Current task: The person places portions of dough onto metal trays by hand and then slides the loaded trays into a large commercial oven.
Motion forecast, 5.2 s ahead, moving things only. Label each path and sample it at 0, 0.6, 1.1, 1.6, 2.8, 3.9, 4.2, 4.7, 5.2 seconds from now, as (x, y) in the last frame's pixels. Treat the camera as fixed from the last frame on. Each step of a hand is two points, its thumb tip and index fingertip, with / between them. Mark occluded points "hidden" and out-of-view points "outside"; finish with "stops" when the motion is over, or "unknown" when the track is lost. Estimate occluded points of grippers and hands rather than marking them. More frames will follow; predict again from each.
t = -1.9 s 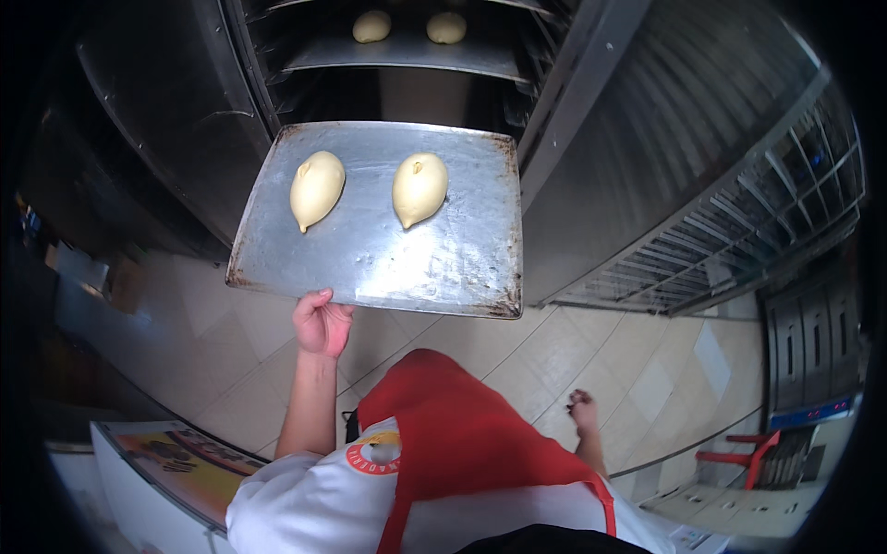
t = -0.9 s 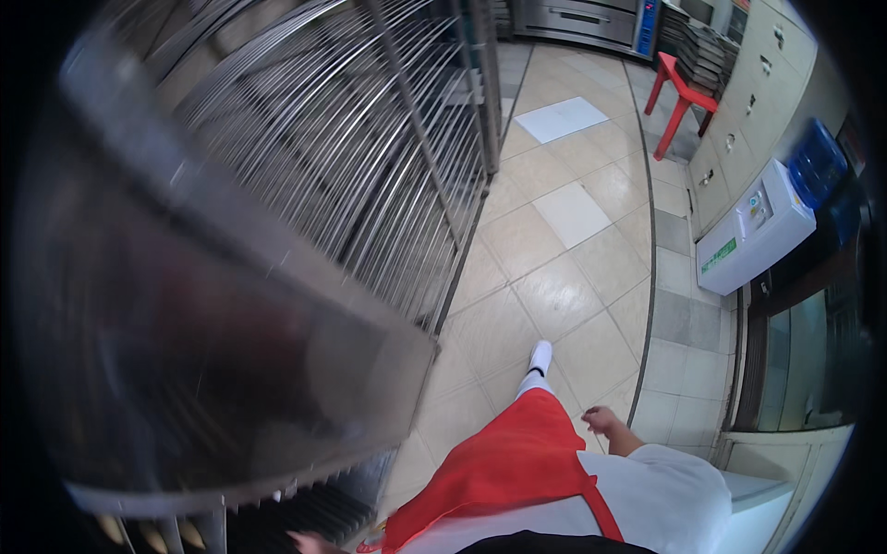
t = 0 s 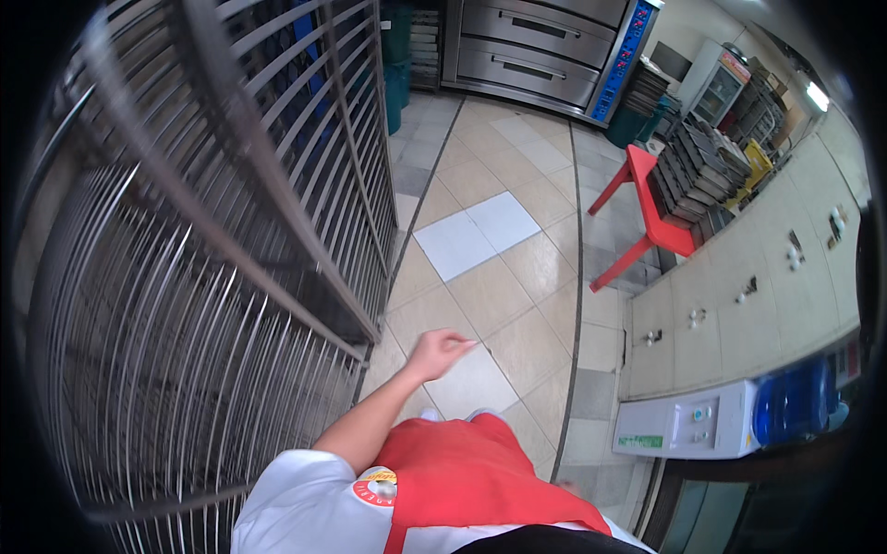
oval dough portion: hidden hidden hidden hidden (783, 194) (794, 228) (802, 218) (793, 240) (791, 242)
oval dough portion: hidden hidden hidden hidden (785, 197) (797, 228) (799, 211) (790, 231) (789, 227)
left hand: (469, 348)/(463, 335) (421, 244)/(414, 256) (487, 130)/(480, 132) (545, 95)/(542, 98) (740, 156)/(741, 159) (785, 229)/(789, 235) (796, 219)/(801, 228) (789, 239)/(796, 249) (793, 237)/(795, 244)
right hand: (549, 486)/(548, 485) (578, 210)/(576, 213) (578, 188)/(579, 195) (602, 135)/(604, 142) (745, 182)/(749, 189) (790, 235)/(791, 244) (795, 208)/(796, 218) (783, 233)/(789, 239) (780, 214)/(779, 220)

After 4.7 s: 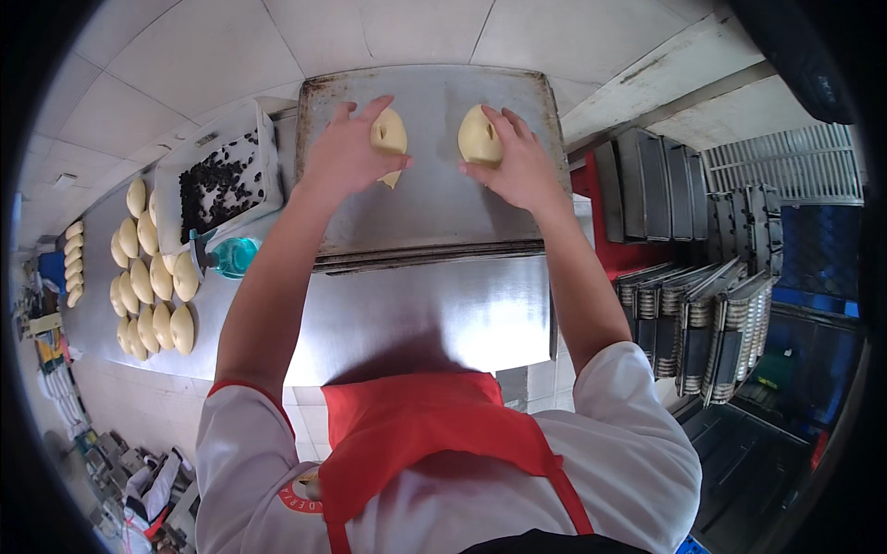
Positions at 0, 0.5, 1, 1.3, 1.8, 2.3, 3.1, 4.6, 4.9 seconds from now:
metal baking tray: (432, 163) (432, 163) (438, 157) (439, 159) (440, 155) (437, 163) (512, 190) (749, 360) (749, 360)
oval dough portion: (388, 141) (385, 147) (388, 148) (386, 148) (386, 142) (384, 148) (476, 171) (753, 361) (753, 361)
oval dough portion: (480, 138) (486, 151) (488, 148) (488, 148) (490, 148) (486, 152) (605, 188) (762, 371) (762, 371)
left hand: (397, 162)/(385, 102) (308, 206)/(286, 187) (298, 204)/(300, 200) (308, 207)/(310, 208) (302, 181)/(299, 195) (313, 191)/(315, 201) (358, 257)/(366, 203) (333, 400)/(300, 374) (200, 347)/(169, 328)
right hand: (473, 165)/(490, 111) (435, 278)/(433, 257) (437, 249)/(433, 238) (445, 254)/(442, 249) (455, 252)/(447, 245) (436, 257)/(437, 246) (542, 292)/(563, 267) (414, 513)/(338, 483) (207, 348)/(203, 312)

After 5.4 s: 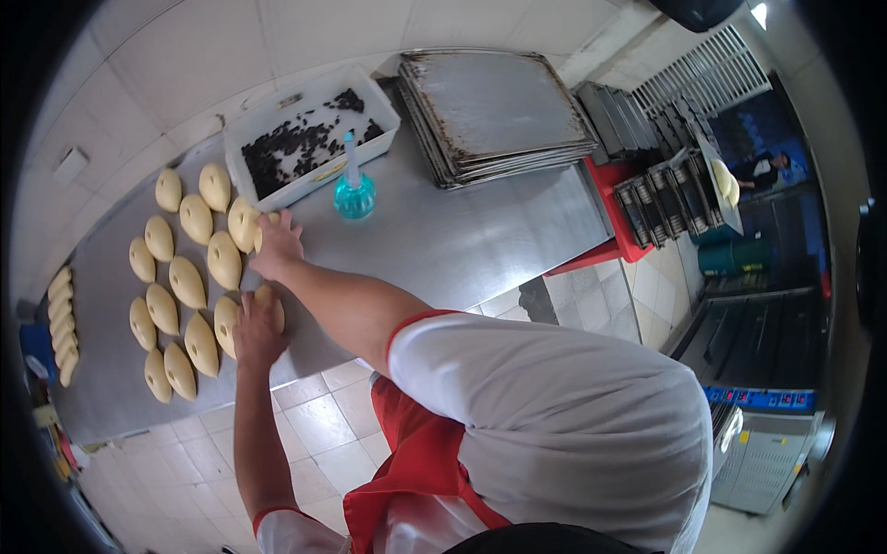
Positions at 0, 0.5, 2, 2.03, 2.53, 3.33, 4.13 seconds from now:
metal baking tray: (718, 180) (718, 180) (718, 180) (718, 180) (718, 180) (734, 204) (757, 212)
stained metal baking tray: (496, 104) (496, 104) (532, 109) (525, 114) (500, 118) (523, 125) (511, 84)
oval dough portion: (721, 177) (721, 177) (721, 177) (721, 177) (721, 177) (742, 195) (759, 199)
oval dough portion: (732, 188) (732, 188) (732, 188) (732, 188) (732, 188) (752, 209) (777, 221)
oval dough portion: (269, 310) (395, 197) (532, 104) (532, 104) (532, 104) (527, 118) (503, 73)
oval dough portion: (268, 230) (509, 151) (573, 104) (573, 104) (573, 104) (586, 116) (561, 74)
left hand: (279, 337)/(274, 291) (411, 213)/(367, 167) (524, 156)/(514, 166) (526, 162)/(515, 171) (479, 176)/(475, 184) (527, 177)/(507, 176) (494, 112)/(489, 111)
right hand: (256, 262)/(262, 224) (532, 159)/(519, 133) (815, 302)/(821, 256) (815, 320)/(826, 277) (743, 256)/(738, 256) (749, 248)/(746, 240) (767, 263)/(761, 251)

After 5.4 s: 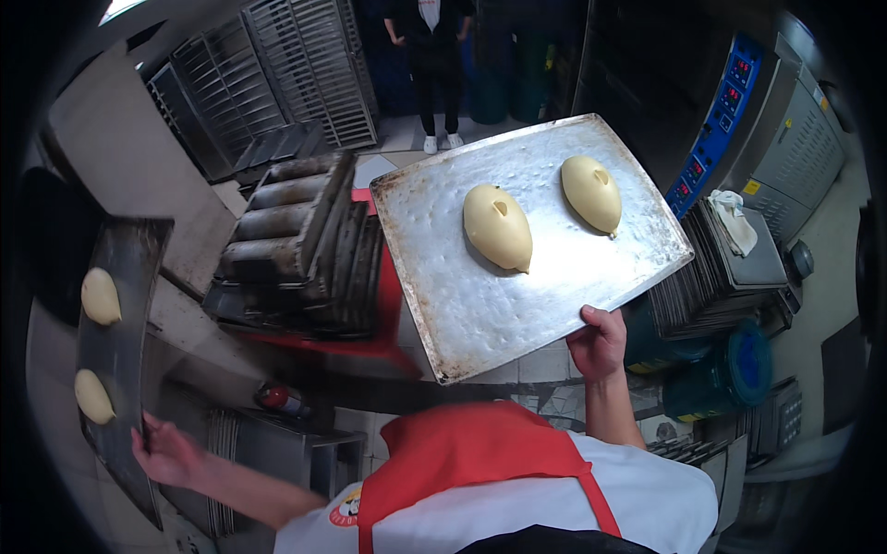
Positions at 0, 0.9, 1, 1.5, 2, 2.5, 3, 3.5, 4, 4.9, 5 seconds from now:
metal baking tray: (527, 242) (521, 113) (521, 113) (540, 123) (532, 130) (517, 144) (463, 92) (460, 80) (478, 101) (550, 125) (561, 118)
stained metal baking tray: (118, 353) (373, 69) (392, 68) (603, 101) (615, 134) (549, 136) (432, 82) (387, 87) (420, 133) (444, 166) (448, 161)
oval dough portion: (498, 229) (512, 119) (513, 120) (515, 119) (505, 124) (490, 142) (444, 105) (443, 92) (462, 106) (524, 124) (534, 116)
oval dough portion: (592, 194) (545, 108) (545, 108) (532, 91) (525, 97) (511, 119) (459, 84) (460, 73) (486, 87) (552, 128) (561, 122)
oval dough portion: (94, 396) (298, 80) (318, 73) (533, 81) (569, 130) (503, 132) (411, 84) (374, 92) (435, 139) (424, 172) (421, 163)
oval dough portion: (100, 296) (345, 37) (366, 35) (522, 26) (551, 68) (501, 83) (423, 58) (393, 63) (444, 99) (450, 143) (453, 139)
left hand: (136, 438)/(129, 416) (374, 103)/(370, 92) (395, 103)/(394, 94) (599, 108)/(596, 102) (609, 142)/(607, 139) (552, 146)/(550, 141) (449, 108)/(446, 102) (413, 116)/(402, 109) (475, 174)/(469, 166) (468, 210)/(463, 198) (464, 212)/(466, 203)
right hand: (591, 310)/(586, 273) (561, 171)/(550, 160) (559, 170)/(547, 159) (553, 126)/(538, 129) (543, 128)/(531, 129) (520, 148)/(508, 149) (474, 121)/(460, 121) (466, 121)/(455, 120) (474, 127)/(463, 124) (514, 153)/(512, 149) (530, 143)/(527, 141)

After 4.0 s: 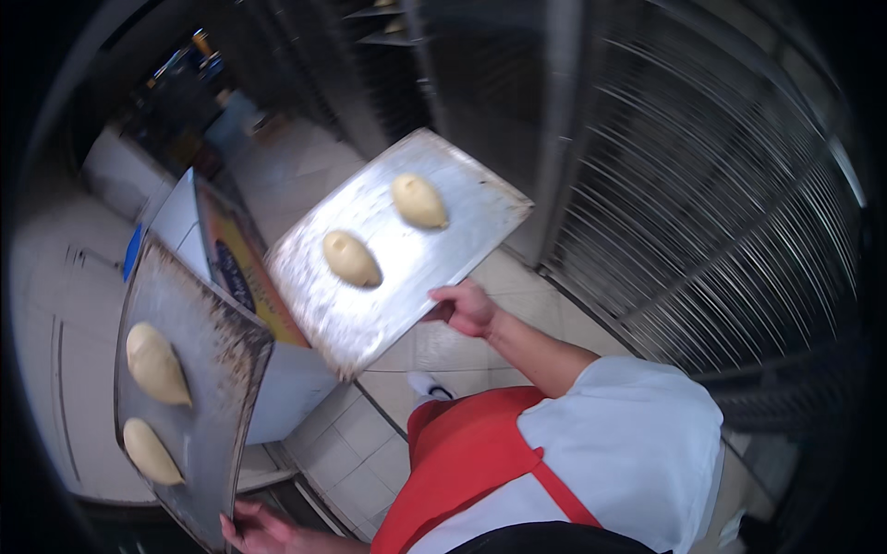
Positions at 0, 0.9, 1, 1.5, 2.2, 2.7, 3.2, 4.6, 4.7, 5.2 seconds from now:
metal baking tray: (392, 249) (558, 447) (588, 476) outside outside hidden hidden hidden hidden hidden
stained metal baking tray: (183, 388) (240, 438) (240, 437) (373, 469) (422, 426) (467, 321) hidden hidden hidden hidden
oval dough portion: (352, 259) (528, 341) (572, 324) (415, 309) hidden hidden hidden hidden hidden hidden
oval dough portion: (419, 201) (603, 392) (646, 378) (542, 373) hidden hidden hidden hidden hidden hidden
oval dough portion: (151, 452) (183, 470) (175, 459) (321, 422) (363, 383) (438, 289) hidden hidden hidden hidden
oval dough portion: (158, 364) (216, 412) (218, 409) (424, 480) (481, 415) (528, 302) hidden hidden hidden hidden
left hand: (215, 518)/(207, 504) (229, 531)/(222, 518) (230, 526)/(227, 523) (318, 494)/(330, 475) (354, 437)/(373, 433) (420, 336)/(438, 335) (598, 468)/(593, 466) unknown
right hand: (420, 287)/(403, 270) (525, 347)/(532, 329) (575, 331)/(577, 315) (514, 530)/(523, 524) outside outside outside unknown

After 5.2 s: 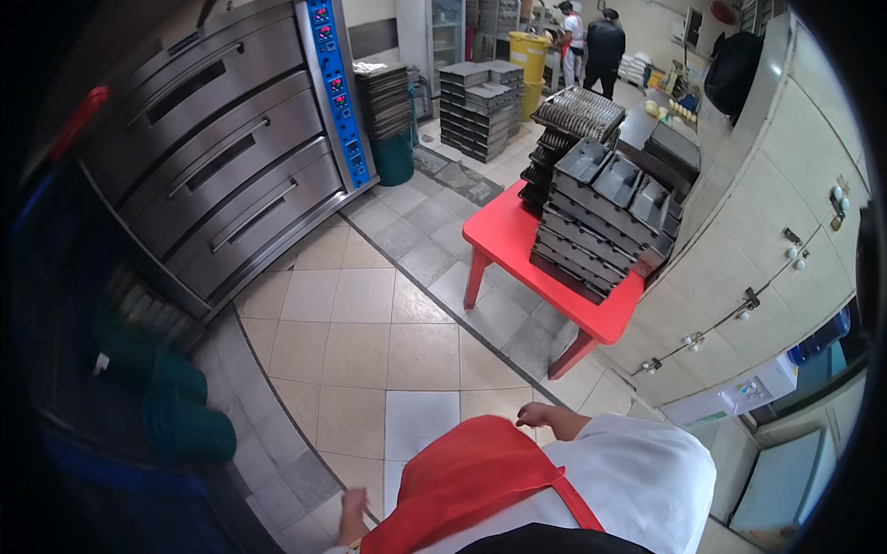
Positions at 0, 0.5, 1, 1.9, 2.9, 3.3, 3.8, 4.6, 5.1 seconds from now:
oval dough portion: hidden hidden hidden (657, 113) (657, 113) (657, 113) (655, 105) (678, 110) (683, 137)
oval dough portion: hidden hidden hidden (669, 120) (669, 120) (669, 120) (671, 123) (682, 106) (684, 144)
left hand: (366, 485)/(368, 489) (326, 320)/(325, 323) (335, 265)/(333, 267) (495, 103)/(494, 109) (632, 98)/(636, 96) (649, 108)/(661, 109) (649, 106)/(657, 106) (673, 109)/(685, 112) (676, 134)/(691, 141)
right hand: (517, 426)/(521, 421) (447, 304)/(452, 301) (431, 191)/(435, 191) (520, 97)/(525, 99) (639, 82)/(640, 85) (662, 109)/(668, 114) (665, 119)/(675, 126) (676, 105)/(690, 111) (674, 142)/(691, 147)

